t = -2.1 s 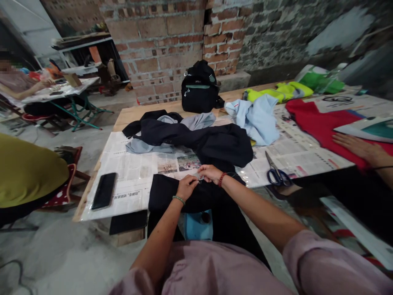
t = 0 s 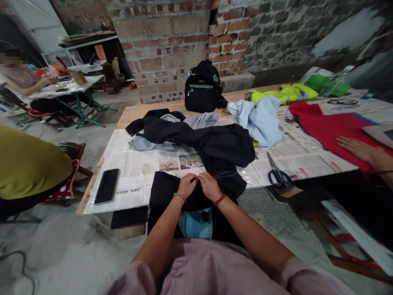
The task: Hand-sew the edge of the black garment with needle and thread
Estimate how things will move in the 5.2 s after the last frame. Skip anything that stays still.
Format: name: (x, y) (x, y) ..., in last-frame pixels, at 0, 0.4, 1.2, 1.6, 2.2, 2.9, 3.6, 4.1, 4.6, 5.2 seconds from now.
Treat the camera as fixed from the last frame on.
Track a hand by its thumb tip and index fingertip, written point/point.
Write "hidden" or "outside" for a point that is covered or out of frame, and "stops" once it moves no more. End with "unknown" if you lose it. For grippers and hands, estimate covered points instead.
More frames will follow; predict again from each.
needle with white thread: (199, 178) (200, 177) (198, 177) (203, 168) (209, 163) (245, 135) (274, 114) (301, 104) (312, 101) (223, 160)
right hand: (201, 178)/(198, 179) (202, 173)/(201, 174) (200, 179)/(197, 181) (207, 164)/(206, 165) (215, 164)/(208, 167) (251, 134)/(245, 133) (283, 111)/(278, 111) (306, 103)/(306, 104) (321, 96)/(315, 106) (225, 158)/(221, 157)

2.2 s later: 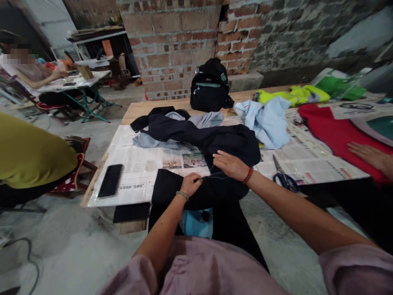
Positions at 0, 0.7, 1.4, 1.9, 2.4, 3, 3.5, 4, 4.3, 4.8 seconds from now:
needle with white thread: (214, 162) (252, 136) (284, 115) (313, 105) (327, 102) (228, 160) (207, 182) (206, 183) (203, 183) (202, 184)
right hand: (219, 164)/(212, 166) (258, 135)/(252, 133) (294, 113)/(288, 112) (320, 104)/(318, 106) (337, 97)/(328, 108) (230, 159)/(226, 157) (209, 184)/(205, 185) (208, 185)/(204, 185) (206, 186)/(203, 188) (205, 187)/(204, 189)

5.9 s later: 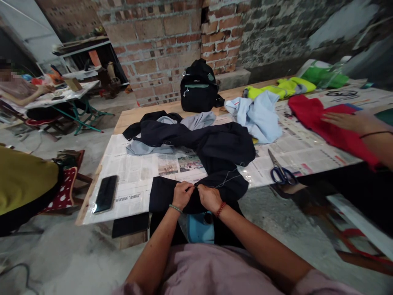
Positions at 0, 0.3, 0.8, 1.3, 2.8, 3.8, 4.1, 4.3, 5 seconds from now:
needle with white thread: (197, 186) (195, 185) (198, 188) (202, 182) (197, 180) (210, 162) (231, 146) (247, 137) (286, 121)
right hand: (201, 190)/(199, 191) (198, 188)/(197, 188) (200, 191)/(200, 194) (204, 180)/(202, 182) (196, 177)/(197, 177) (215, 163)/(207, 165) (238, 146)/(229, 146) (253, 135)/(246, 136) (295, 119)/(290, 117)

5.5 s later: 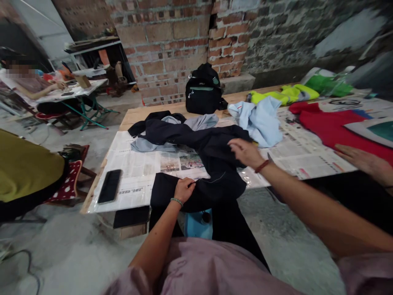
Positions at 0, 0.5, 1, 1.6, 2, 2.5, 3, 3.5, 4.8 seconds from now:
needle with white thread: (229, 146) (205, 171) (214, 170) stops
left hand: (194, 184)/(196, 184) (198, 187)/(198, 183) (185, 185)/(186, 185) (194, 190)/(195, 186) (198, 189)/(201, 189) (200, 190)/(200, 191) (200, 188)/(201, 190) (201, 185)/(198, 188) (197, 184)/(202, 182)
right hand: (232, 146)/(227, 144) (206, 173)/(202, 171) (215, 172)/(212, 171) (215, 173)/(211, 172) (215, 174)/(211, 172) (215, 173)/(212, 172) (217, 172)/(214, 171) stops

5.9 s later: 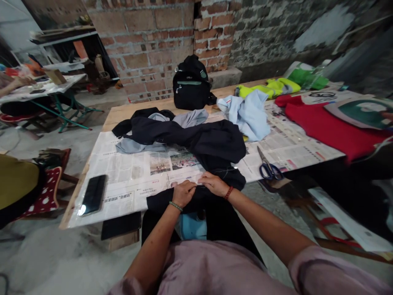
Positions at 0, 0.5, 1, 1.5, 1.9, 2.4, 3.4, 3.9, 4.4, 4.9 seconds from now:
needle with white thread: (198, 182) (199, 182) (198, 183) (196, 179) (195, 176) (194, 176) (185, 177) (193, 177) (196, 177) (196, 177)
right hand: (203, 182)/(197, 184) (204, 183)/(197, 185) (204, 184)/(198, 187) (202, 182)/(195, 180) (198, 180)/(194, 176) (195, 181)/(192, 177) (182, 178)/(186, 179) (192, 178)/(194, 179) (195, 178)/(198, 179) (196, 177)/(199, 179)

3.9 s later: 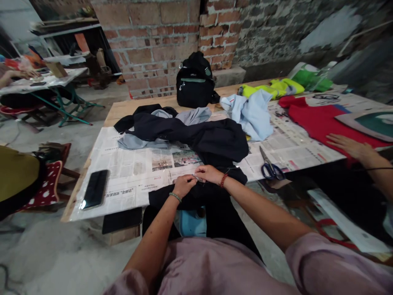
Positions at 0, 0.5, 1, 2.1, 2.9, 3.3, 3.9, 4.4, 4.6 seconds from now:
needle with white thread: (195, 175) (198, 174) (199, 174) (213, 169) (199, 185) (202, 187) (200, 178) stops
right hand: (195, 176)/(196, 176) (197, 175)/(201, 177) (199, 174)/(202, 176) (216, 171)/(212, 166) (199, 185)/(201, 190) (203, 188)/(202, 191) (201, 176)/(201, 180) (199, 177)/(197, 178) (199, 177)/(197, 178)

